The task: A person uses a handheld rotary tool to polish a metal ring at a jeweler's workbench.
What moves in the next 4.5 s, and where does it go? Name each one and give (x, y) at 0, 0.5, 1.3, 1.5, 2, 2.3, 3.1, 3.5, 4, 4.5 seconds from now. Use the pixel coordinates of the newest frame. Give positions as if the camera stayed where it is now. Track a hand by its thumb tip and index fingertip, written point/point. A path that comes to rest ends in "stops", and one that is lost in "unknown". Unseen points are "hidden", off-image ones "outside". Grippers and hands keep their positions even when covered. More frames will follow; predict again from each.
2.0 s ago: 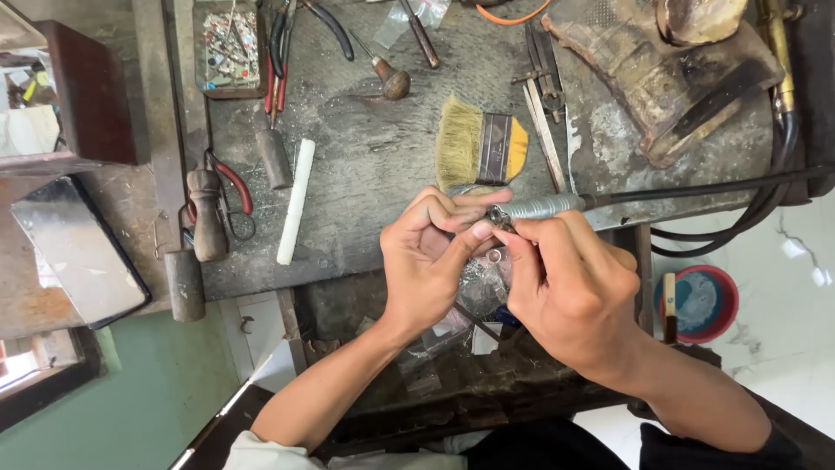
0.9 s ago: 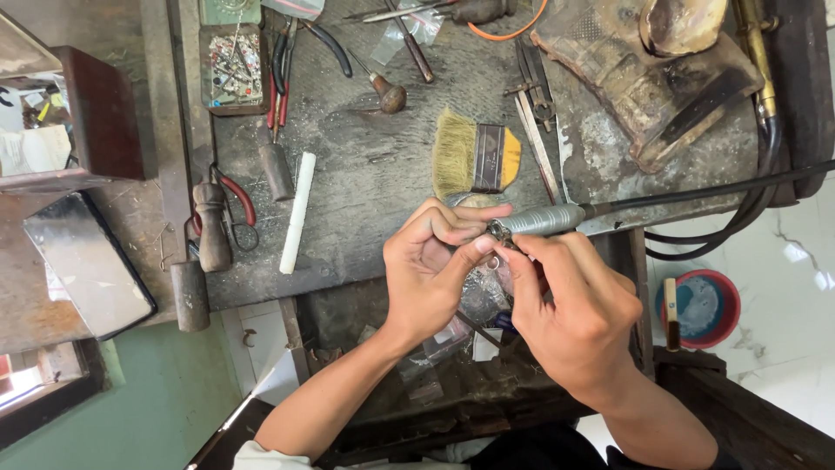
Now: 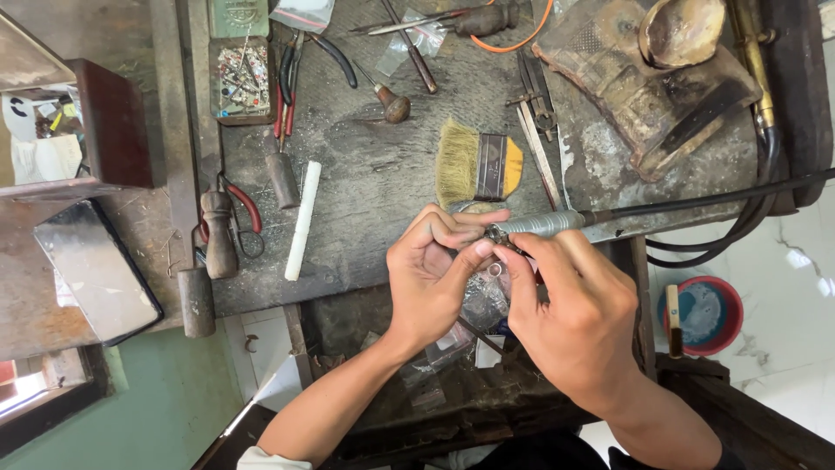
silver rotary tool handpiece: (539, 226) (537, 226) (515, 220) (516, 221) (528, 235) (550, 278) (532, 284) (550, 253) (535, 248) (543, 246)
white wax stick: (303, 221) (303, 221) (303, 221) (303, 221) (303, 221) (303, 221) (328, 217) (435, 217) (441, 207) (445, 204)
small metal chuck key: (510, 244) (511, 245) (492, 162) (488, 144) (479, 104) stops
left hand: (487, 240)/(455, 257) (488, 242)/(455, 264) (473, 228)/(446, 243) (471, 227)/(446, 245) (474, 250)/(452, 275) (464, 309)/(440, 324) (332, 250)/(318, 229) (418, 252)/(418, 215) (428, 246)/(430, 208) (432, 240)/(433, 205)
right hand: (503, 244)/(516, 246) (507, 238)/(522, 254) (556, 212)/(558, 217) (514, 139)/(531, 117) (554, 289)/(519, 280) (533, 299)/(516, 266) (498, 303)/(504, 279) (517, 263)/(502, 234) (500, 259)/(487, 232) (510, 254)/(497, 229)

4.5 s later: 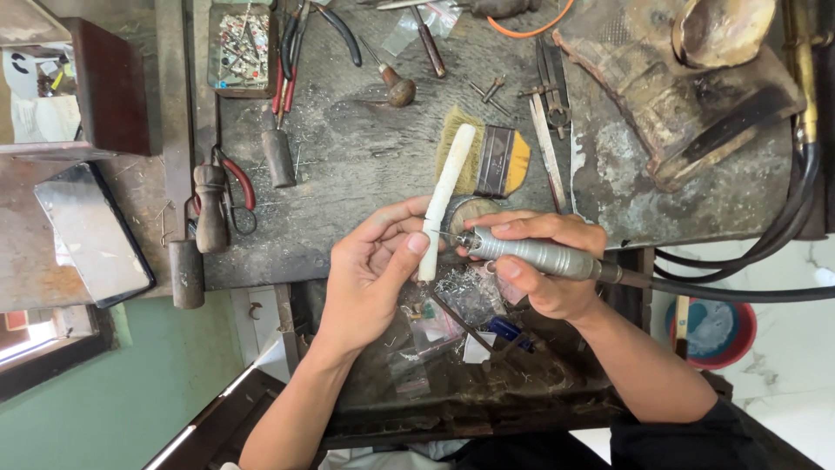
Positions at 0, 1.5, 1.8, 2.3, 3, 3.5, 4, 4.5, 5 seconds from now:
silver rotary tool handpiece: (539, 255) (581, 241) (566, 259) (556, 265) (547, 264) (544, 262) stops
silver ring: hidden (476, 180) (478, 197) (478, 197) (476, 192) stops
white wax stick: (441, 201) (309, 131) stops
left hand: (424, 237)/(430, 200) (472, 188)/(475, 147) (472, 207)/(478, 188) (470, 204)/(476, 190) (470, 198)/(465, 199) (470, 198)/(464, 203) stops
right hand: (503, 259)/(493, 232) (521, 221)/(542, 209) (510, 229)/(535, 234) (497, 232)/(521, 238) (498, 222)/(525, 235) (496, 217)/(522, 227) (499, 216)/(522, 227) (491, 220)/(521, 237) (490, 218)/(522, 236)

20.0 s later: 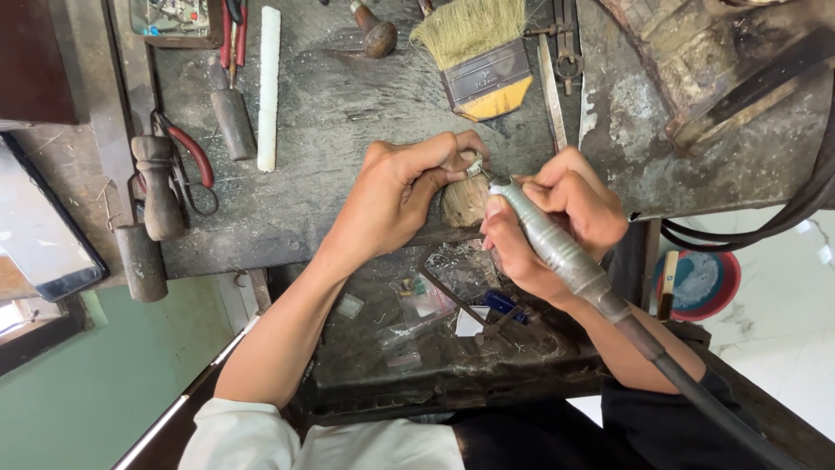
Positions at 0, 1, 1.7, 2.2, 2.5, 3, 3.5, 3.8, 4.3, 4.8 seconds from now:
silver rotary tool handpiece: (552, 242) (552, 242) (553, 242) (553, 240) (556, 242) (591, 231) (636, 231) (635, 260) (618, 274) (622, 273)
silver ring: (474, 166) (473, 166) (473, 165) (472, 166) (473, 167) (469, 163) (501, 144) (520, 181) (535, 210) (538, 209)
left hand: (463, 170)/(450, 191) (464, 172)/(448, 194) (457, 172)/(445, 191) (458, 173)/(441, 190) (455, 173)/(439, 188) (466, 172)/(495, 134) (494, 168)/(503, 116) (513, 210)/(500, 149) (526, 217)/(527, 193) (528, 223)/(525, 192)
right hand: (499, 195)/(528, 217) (492, 198)/(525, 218) (490, 197)/(523, 217) (488, 196)/(524, 218) (496, 198)/(527, 221) (547, 205)/(558, 180) (550, 169)/(558, 147) (551, 201)/(573, 174) (543, 226)/(561, 189) (550, 225)/(564, 192)

